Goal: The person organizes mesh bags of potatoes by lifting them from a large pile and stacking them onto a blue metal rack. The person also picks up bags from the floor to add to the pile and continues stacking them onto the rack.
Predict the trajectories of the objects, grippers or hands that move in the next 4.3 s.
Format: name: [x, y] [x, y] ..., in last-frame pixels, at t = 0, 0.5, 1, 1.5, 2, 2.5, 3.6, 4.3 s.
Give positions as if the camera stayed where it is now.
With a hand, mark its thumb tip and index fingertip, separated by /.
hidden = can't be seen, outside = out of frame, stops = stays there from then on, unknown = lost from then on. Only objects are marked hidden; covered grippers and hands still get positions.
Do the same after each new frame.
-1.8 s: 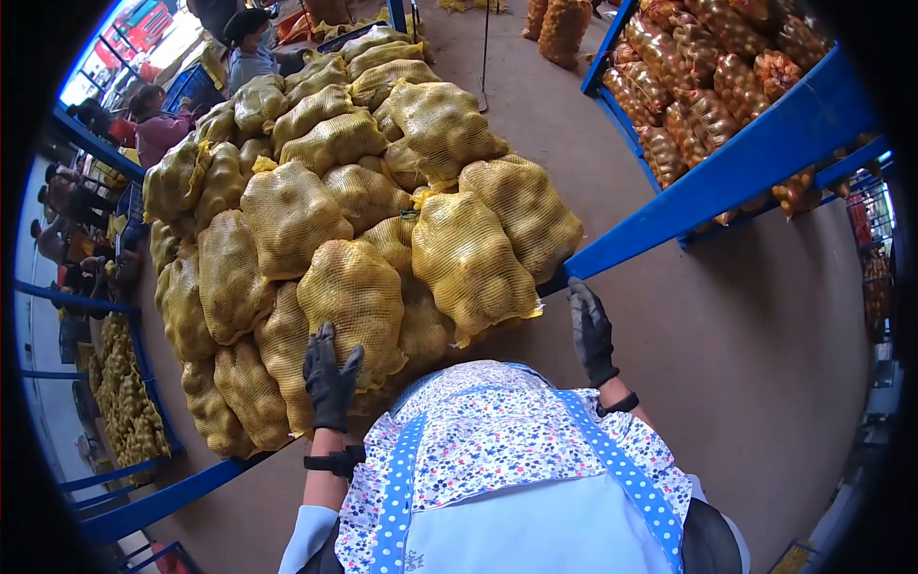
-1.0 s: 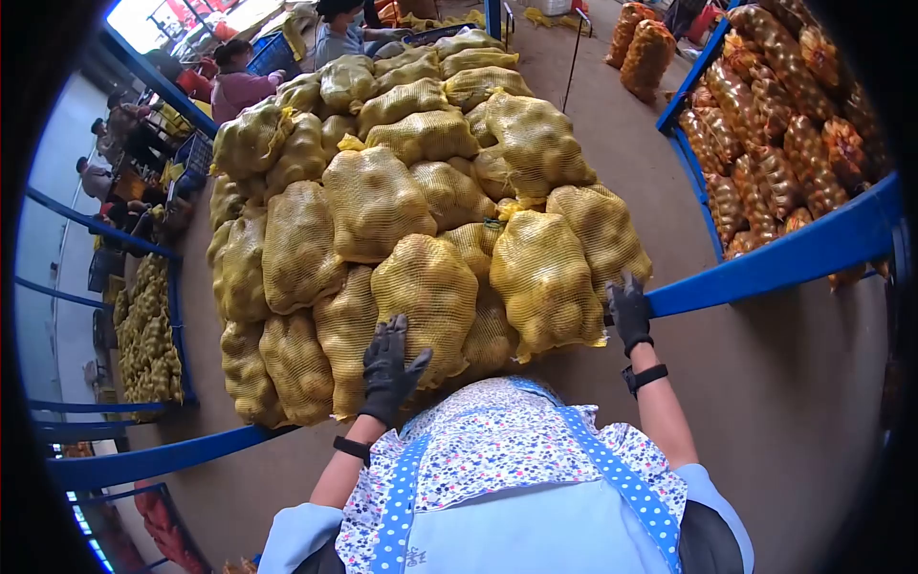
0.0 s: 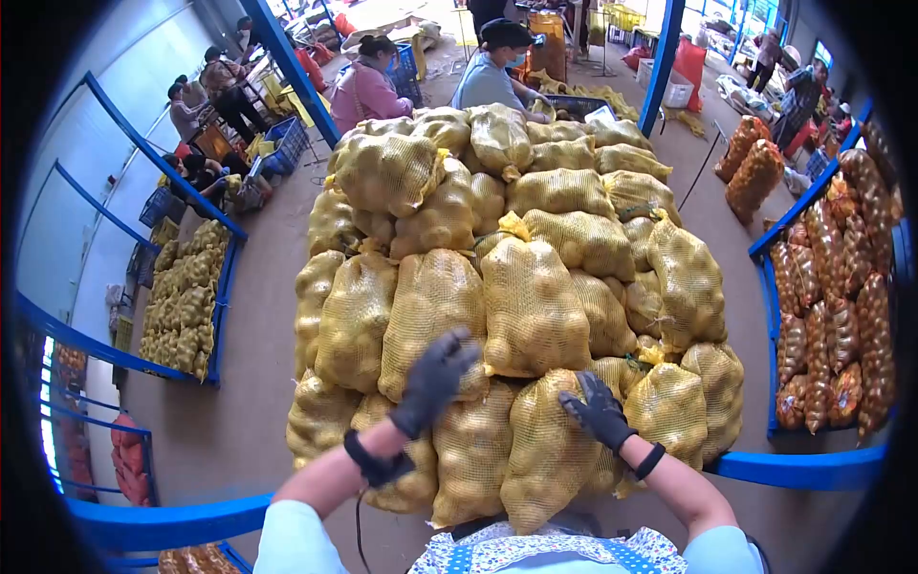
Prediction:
yellow mesh potato bag with white label: [387, 172] [387, 169] [417, 339] [402, 377] [641, 428] [626, 451] [629, 435] [629, 435]
yellow mesh potato bag: [667, 416] [667, 416] [667, 416] [667, 416] [667, 416] [667, 416] [667, 416] [689, 449]
left hand: [473, 356]/[470, 334] [403, 170]/[418, 180] [320, 361]/[326, 341] [372, 422]/[349, 387] [609, 453]/[612, 396] [583, 406]/[590, 390] [631, 364]/[639, 351] [702, 414]/[723, 394]
right hand: [562, 398]/[580, 374] [608, 380]/[619, 368] [490, 344]/[495, 313] [441, 376]/[440, 342] [735, 411]/[734, 374] [646, 467]/[684, 425] [651, 514]/[650, 509] [712, 472]/[722, 465]

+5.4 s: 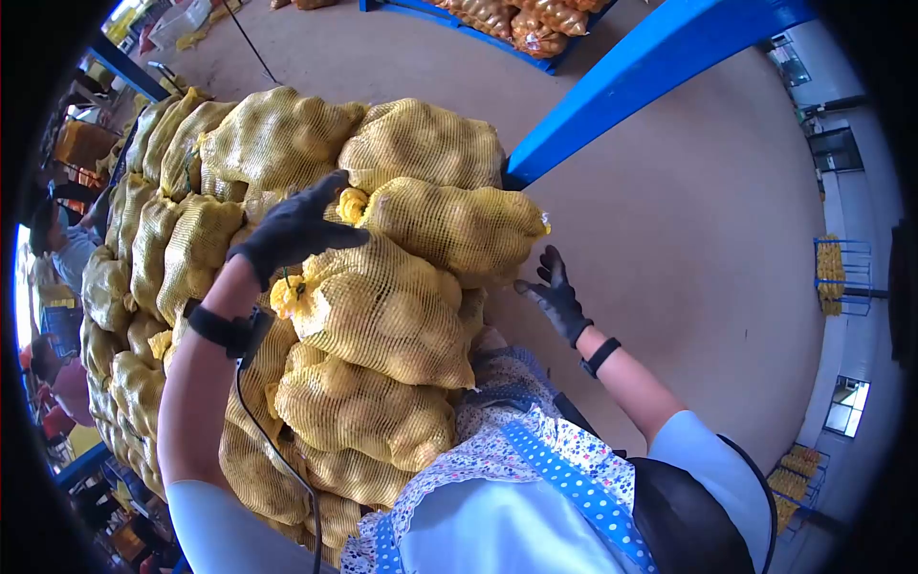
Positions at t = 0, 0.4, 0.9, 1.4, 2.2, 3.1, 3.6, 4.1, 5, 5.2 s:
yellow mesh potato bag: [366, 409] [366, 409] [366, 409] [366, 409] [366, 409] [385, 413] [364, 403] stops
yellow mesh potato bag with white label: [380, 311] [380, 311] [389, 315] [409, 344] [406, 320] [400, 313] stops
yellow mesh potato bag: [452, 227] [451, 222] [433, 226] stops
left hand: [360, 243]/[345, 187] [407, 207]/[401, 168] [289, 266]/[296, 251] [301, 302]/[308, 291] [381, 309]/[368, 265] [445, 449]/[418, 443] [423, 539]/[420, 527] [386, 547]/[379, 529] [447, 466]/[434, 479] [459, 414]/[425, 438]
right hand: [519, 280]/[534, 256] [484, 271]/[503, 233] [451, 327]/[442, 303] [484, 357]/[474, 334] [427, 379]/[403, 351] [311, 444]/[281, 431] [391, 520]/[367, 513] [442, 455]/[403, 457] [567, 249]/[546, 236] [502, 250]/[474, 229]

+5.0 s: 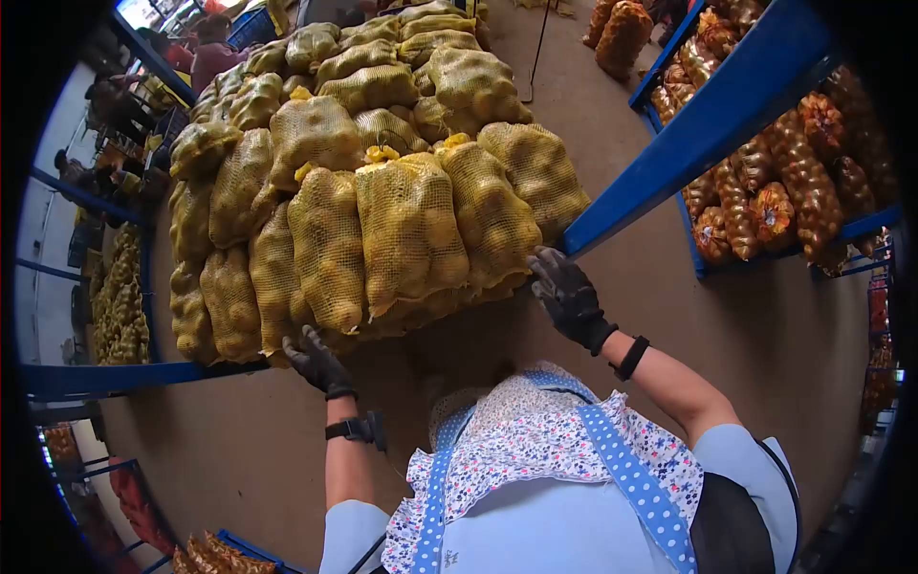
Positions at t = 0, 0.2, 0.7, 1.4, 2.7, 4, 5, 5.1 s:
yellow mesh potato bag: [204, 148] [204, 148] [204, 148] [204, 148] [204, 148] [282, 11] [420, 70] [422, 69]
left hand: [307, 328]/[292, 327] [354, 280]/[324, 257] [387, 278]/[360, 253] [637, 217]/[632, 222] [472, 63]/[450, 68] [308, 110]/[285, 124] [389, 41]/[392, 52] [395, 38]/[396, 45]
right hand: [536, 288]/[531, 261] [493, 227]/[490, 191] [504, 261]/[498, 229] unknown

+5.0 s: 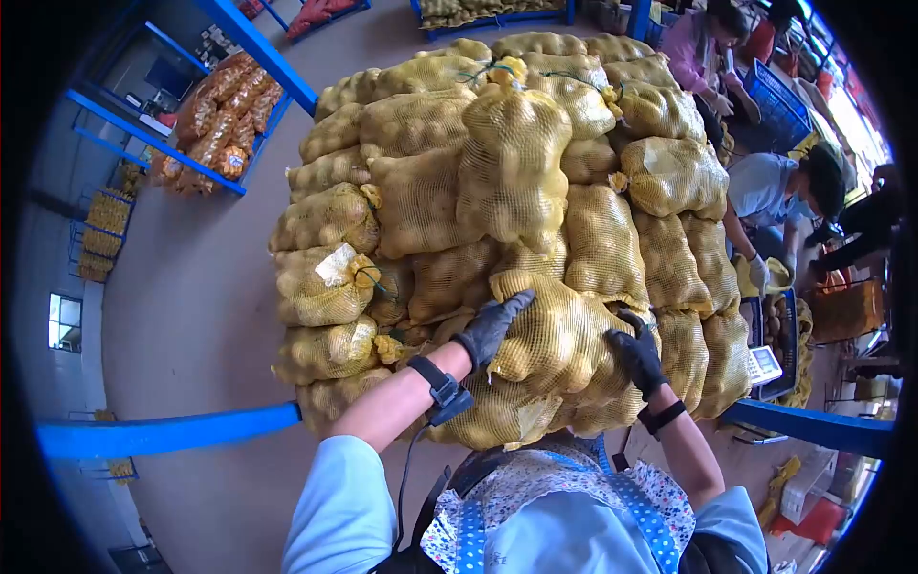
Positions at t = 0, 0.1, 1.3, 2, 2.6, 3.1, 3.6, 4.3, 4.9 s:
yellow mesh potato bag: [556, 337] [551, 340] [426, 254] stops
yellow mesh potato bag: [514, 165] [514, 165] [514, 165] [514, 165] [566, 178] [608, 231] [421, 334] [401, 351] [401, 351]
yellow mesh potato bag: [495, 413] [495, 413] [495, 413] [495, 413] [495, 413] [495, 413] [495, 413] [465, 407] [473, 422]
left hand: [528, 292]/[535, 297] [526, 302]/[536, 303] [384, 222]/[369, 200] [447, 356]/[439, 329] [562, 149]/[544, 136] [626, 216]/[643, 155] [423, 363]/[419, 312] [440, 376]/[393, 351] [434, 416]/[409, 391]
right hand: [614, 334]/[618, 314] [612, 343]/[620, 318] [449, 265]/[445, 224] [550, 323]/[556, 312] [578, 185]/[586, 191] [632, 279]/[600, 265] [505, 387]/[517, 377] [460, 388]/[472, 367] [457, 428]/[444, 414]

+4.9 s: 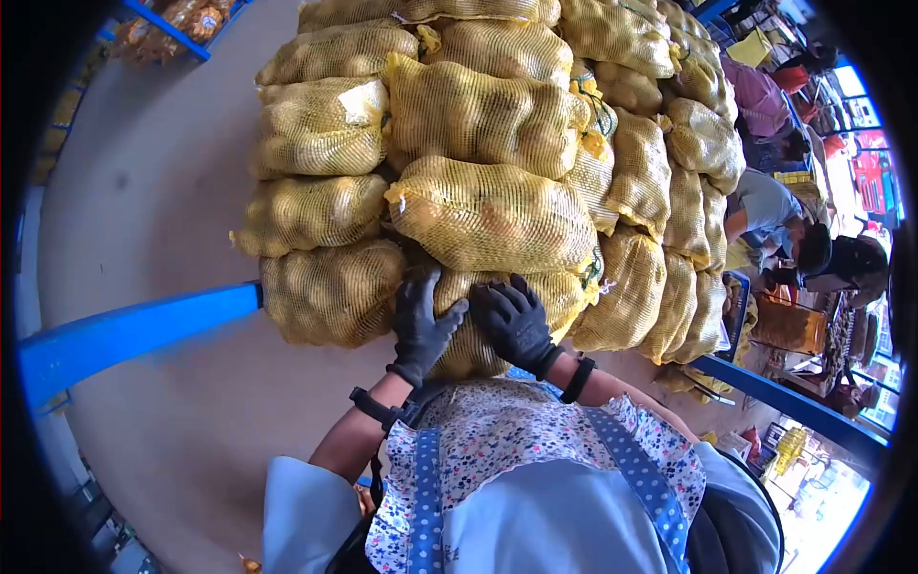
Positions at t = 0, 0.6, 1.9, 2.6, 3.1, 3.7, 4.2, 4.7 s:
yellow mesh potato bag: outside outside outside outside outside [720, 109] [696, 235] [689, 232]
left hand: [462, 305]/[435, 270] [417, 318]/[429, 308] [470, 167]/[470, 146] [441, 171]/[450, 148] [412, 168]/[418, 142] [418, 176]/[421, 149] [503, 319]/[481, 288] [544, 215]/[514, 168]
right hand: [489, 323]/[479, 303] [546, 274]/[541, 268] [517, 194]/[519, 160] outside outside [791, 38]/[780, 21] [724, 191]/[716, 186] [721, 178]/[717, 175]

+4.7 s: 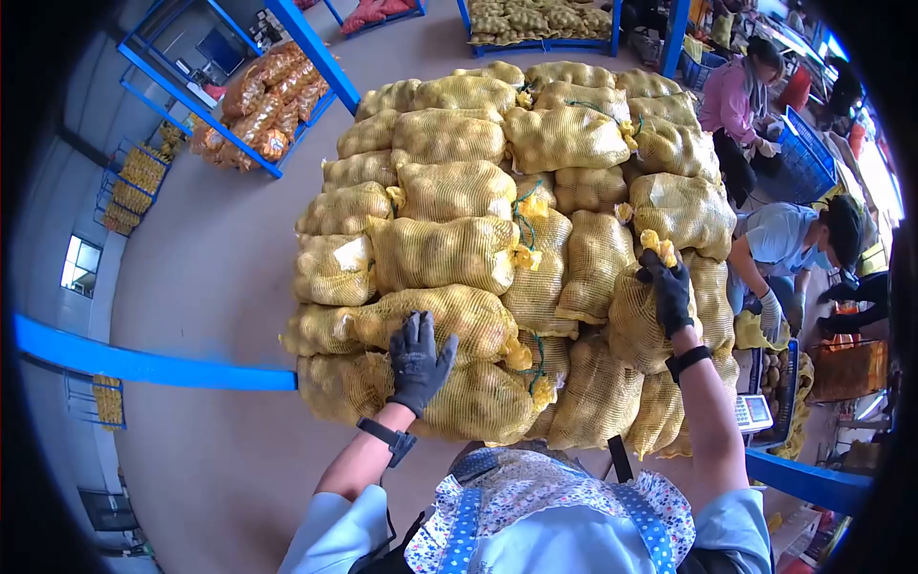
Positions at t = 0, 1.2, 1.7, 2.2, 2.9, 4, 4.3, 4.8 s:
yellow mesh potato bag: [648, 319] [652, 303] [648, 307] [712, 404] [580, 388] [579, 388] [579, 393] [584, 406]
left hand: [452, 332]/[424, 300] [450, 108]/[436, 97] [389, 248]/[395, 239] [626, 392]/[645, 393] [532, 445]/[524, 434] [542, 434]/[545, 424] [569, 444]/[570, 430] [572, 443]/[561, 429]
right hand: [648, 255]/[647, 252] [655, 236]/[654, 242] [660, 236]/[654, 243] [849, 386]/[829, 397] [624, 392]/[634, 353] [618, 363]/[614, 339] [616, 340]/[599, 325] [591, 371]/[578, 335]

